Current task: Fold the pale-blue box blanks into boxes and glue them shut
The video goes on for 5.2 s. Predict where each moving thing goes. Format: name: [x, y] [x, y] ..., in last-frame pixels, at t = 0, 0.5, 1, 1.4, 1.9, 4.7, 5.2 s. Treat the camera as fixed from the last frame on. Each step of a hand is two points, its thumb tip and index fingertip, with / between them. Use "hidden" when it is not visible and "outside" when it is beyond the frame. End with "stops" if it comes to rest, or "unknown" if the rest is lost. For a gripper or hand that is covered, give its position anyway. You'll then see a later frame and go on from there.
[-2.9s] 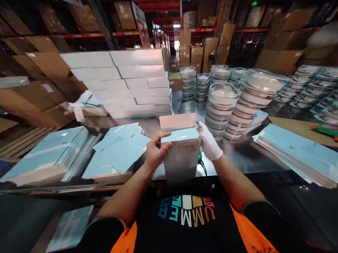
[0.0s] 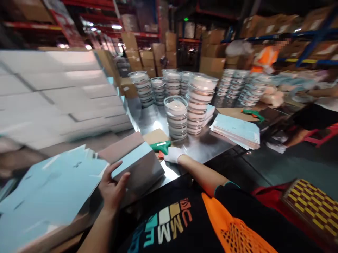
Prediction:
green hot glue gun: [162, 147] [163, 148] [165, 149] [166, 150] [172, 154] [172, 154] [167, 143]
pale-blue cardboard box: [135, 166] [136, 162] [139, 160] [139, 160] [141, 161] [140, 117] [140, 117]
left hand: [128, 169]/[121, 163] [126, 162]/[122, 156] [134, 160]/[128, 155] [127, 161]/[124, 153] [131, 162]/[123, 154] unknown

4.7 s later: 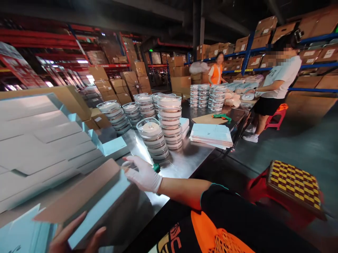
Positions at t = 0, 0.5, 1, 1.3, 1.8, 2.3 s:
green hot glue gun: [156, 168] [147, 166] [130, 173] [126, 167] [143, 173] [147, 166]
pale-blue cardboard box: [106, 209] [108, 203] [110, 197] [107, 196] [100, 215] [112, 210]
right hand: [122, 173]/[121, 159] [153, 179]/[152, 170] [132, 182]/[138, 180] [132, 179]/[137, 176] [141, 164]/[142, 165] [125, 197]/[122, 177]

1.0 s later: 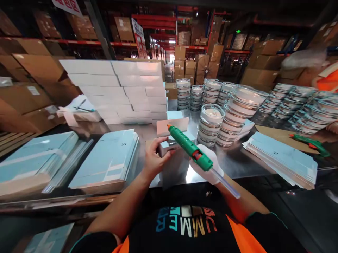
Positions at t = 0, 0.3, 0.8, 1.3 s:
green hot glue gun: [189, 147] [188, 140] [190, 152] [200, 149]
pale-blue cardboard box: [173, 155] [172, 153] [164, 161] [171, 164]
left hand: [173, 150]/[167, 140] [174, 151]/[167, 141] [150, 149]/[150, 142] [165, 158]/[160, 149]
right hand: [189, 155]/[192, 156] [189, 152]/[192, 153] [192, 145]/[192, 145] [178, 161]/[181, 146]

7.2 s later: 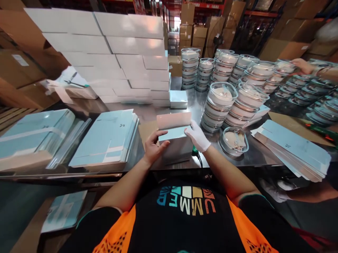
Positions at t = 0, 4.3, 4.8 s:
pale-blue cardboard box: [175, 141] [168, 139] [169, 133]
left hand: [168, 141]/[165, 133] [160, 131]/[153, 122] [169, 136]/[161, 126]

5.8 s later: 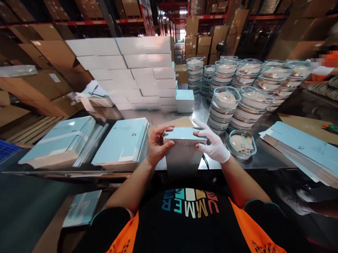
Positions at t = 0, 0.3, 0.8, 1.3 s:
pale-blue cardboard box: [184, 149] [184, 147] [161, 108] hidden
round lidded glass container: [242, 143] [242, 143] [245, 145] [232, 142]
left hand: [175, 143]/[171, 131] [182, 152]/[182, 143] [153, 127]/[130, 106] unknown
right hand: [196, 147]/[194, 136] [190, 152]/[184, 141] [237, 148]/[240, 146] [242, 125]/[241, 131]

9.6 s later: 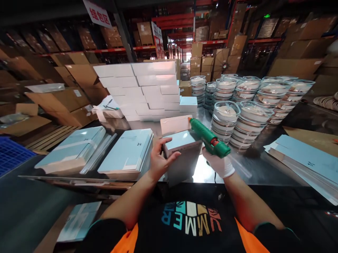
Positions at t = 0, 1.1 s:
left hand: [180, 151]/[170, 140] [172, 157]/[167, 143]

